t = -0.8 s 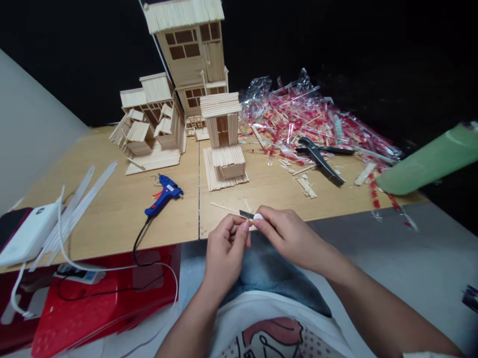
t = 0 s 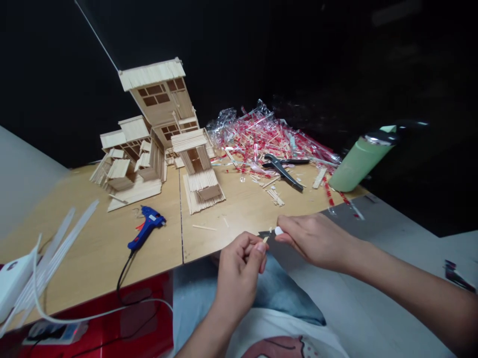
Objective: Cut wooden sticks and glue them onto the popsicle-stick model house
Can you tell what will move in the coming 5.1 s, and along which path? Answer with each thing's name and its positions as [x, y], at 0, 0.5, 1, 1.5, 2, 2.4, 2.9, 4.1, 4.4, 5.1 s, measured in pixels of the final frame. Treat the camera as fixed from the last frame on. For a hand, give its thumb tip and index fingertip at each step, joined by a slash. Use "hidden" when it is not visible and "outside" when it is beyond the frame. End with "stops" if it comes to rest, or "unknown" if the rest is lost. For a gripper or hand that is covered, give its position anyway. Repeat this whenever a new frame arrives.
white utility knife: [278, 231] [277, 233] [255, 224] [267, 201] [242, 236] [236, 231] [292, 194] [260, 232] [277, 219] [246, 235]
thin wooden stick: [264, 242] [250, 229] [243, 233] [237, 239] [233, 232] [229, 231] [225, 241] [243, 245] [223, 247] [228, 250]
left hand: [271, 239]/[269, 253] [255, 233]/[256, 241] [248, 234]/[249, 246] [232, 243]/[234, 253] [233, 240]/[235, 252] [230, 237]/[232, 252] [229, 246]/[230, 256] [238, 249]/[239, 260] [219, 249]/[222, 257] [228, 253]/[232, 264]
right hand: [274, 235]/[282, 240] [274, 238]/[279, 247] [253, 228]/[261, 234] [276, 202]/[283, 208] [238, 243]/[248, 250] [237, 237]/[245, 240] [286, 200]/[291, 208] [265, 228]/[273, 230] [279, 221]/[289, 230] [241, 243]/[248, 242]

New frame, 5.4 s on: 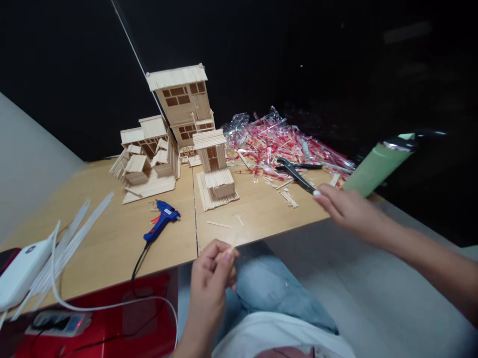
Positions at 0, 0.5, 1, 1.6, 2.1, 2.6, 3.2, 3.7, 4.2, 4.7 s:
white utility knife: [316, 193] [262, 233] [264, 232] [292, 214] [248, 243] [290, 197] [236, 239] [276, 191] [242, 223] [238, 218]
thin wooden stick: [233, 246] [255, 241] [256, 240] [229, 258] [238, 253] [222, 252] [228, 249] [210, 243] [223, 241] [219, 235]
left hand: [231, 252]/[235, 262] [254, 243]/[256, 255] [253, 245]/[256, 257] [223, 265]/[229, 278] [239, 252]/[242, 260] [222, 257]/[226, 268] [227, 251]/[232, 263] [207, 250]/[212, 261] [222, 248]/[227, 252] [219, 238]/[229, 244]
right hand: [312, 196]/[323, 207] [262, 239]/[269, 244] [262, 238]/[269, 240] [290, 216]/[300, 223] [249, 247]/[256, 253] [289, 197]/[297, 206] [236, 245]/[242, 249] [274, 192]/[283, 200] [220, 230]/[222, 233] [227, 219]/[223, 217]

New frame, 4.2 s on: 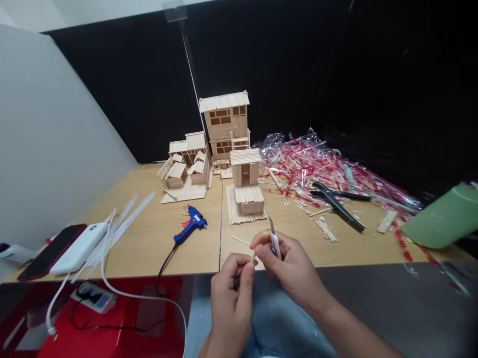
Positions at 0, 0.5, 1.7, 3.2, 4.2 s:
thin wooden stick: [253, 258] [248, 249] [252, 251] [247, 239] [262, 259]
left hand: [252, 264]/[255, 270] [249, 252]/[257, 262] [255, 252]/[263, 269] [240, 252]/[246, 265] [261, 272]/[260, 300]
right hand: [254, 245]/[253, 249] [260, 236]/[254, 232] [253, 244]/[254, 250] [261, 232]/[263, 244] [275, 245]/[274, 256]

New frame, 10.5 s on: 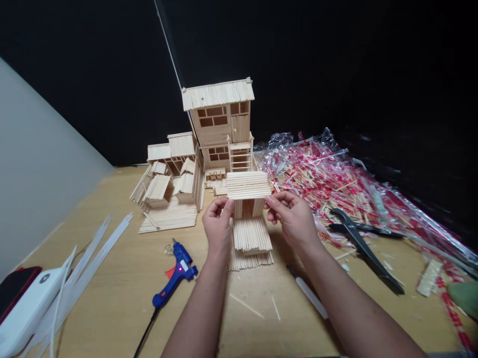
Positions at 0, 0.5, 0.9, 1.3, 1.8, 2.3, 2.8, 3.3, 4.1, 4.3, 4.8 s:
thin wooden stick: [249, 197] [250, 196] [249, 196] [249, 195] [250, 195] [250, 195] [250, 194] [250, 194] [254, 200] [254, 218] [245, 270]
left hand: [233, 199]/[230, 202] [232, 200]/[231, 202] [233, 199]/[231, 201] [232, 198]/[231, 201] [232, 197]/[230, 199] [233, 197]/[232, 200] [235, 197]/[233, 200] [234, 197]/[233, 201] [237, 204]/[235, 209] [239, 229]/[239, 232] [247, 292]/[252, 297]
right hand: [266, 197]/[269, 201] [266, 196]/[270, 200] [266, 195]/[270, 199] [266, 195]/[269, 199] [265, 195]/[269, 199] [266, 194]/[269, 198] [269, 194]/[271, 195] [270, 193]/[269, 195] [275, 198]/[273, 201] [279, 223]/[273, 227] [256, 266]/[250, 266]

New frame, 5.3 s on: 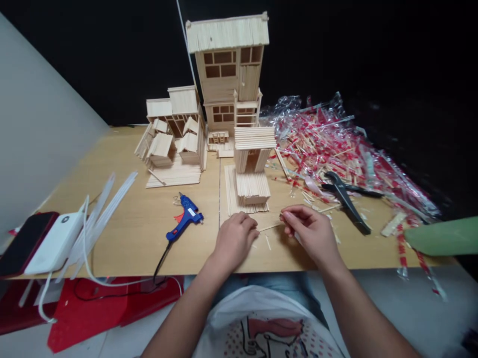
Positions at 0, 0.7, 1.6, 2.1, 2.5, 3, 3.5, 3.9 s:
thin wooden stick: [270, 227] [271, 227] [265, 212] [273, 205] [275, 207] stops
blue hot glue gun: [187, 217] [187, 217] [188, 209] [237, 220] [243, 217] stops
left hand: [257, 230]/[257, 230] [259, 239]/[261, 240] [191, 217]/[187, 211] [236, 231]/[249, 232] [245, 229]/[253, 233] [244, 228]/[252, 234] stops
right hand: [283, 213]/[282, 213] [265, 229]/[262, 231] [264, 207]/[259, 202] [269, 205]/[265, 215] [271, 204]/[270, 216] [270, 206]/[270, 217] [270, 206]/[268, 217] [272, 205]/[269, 213]

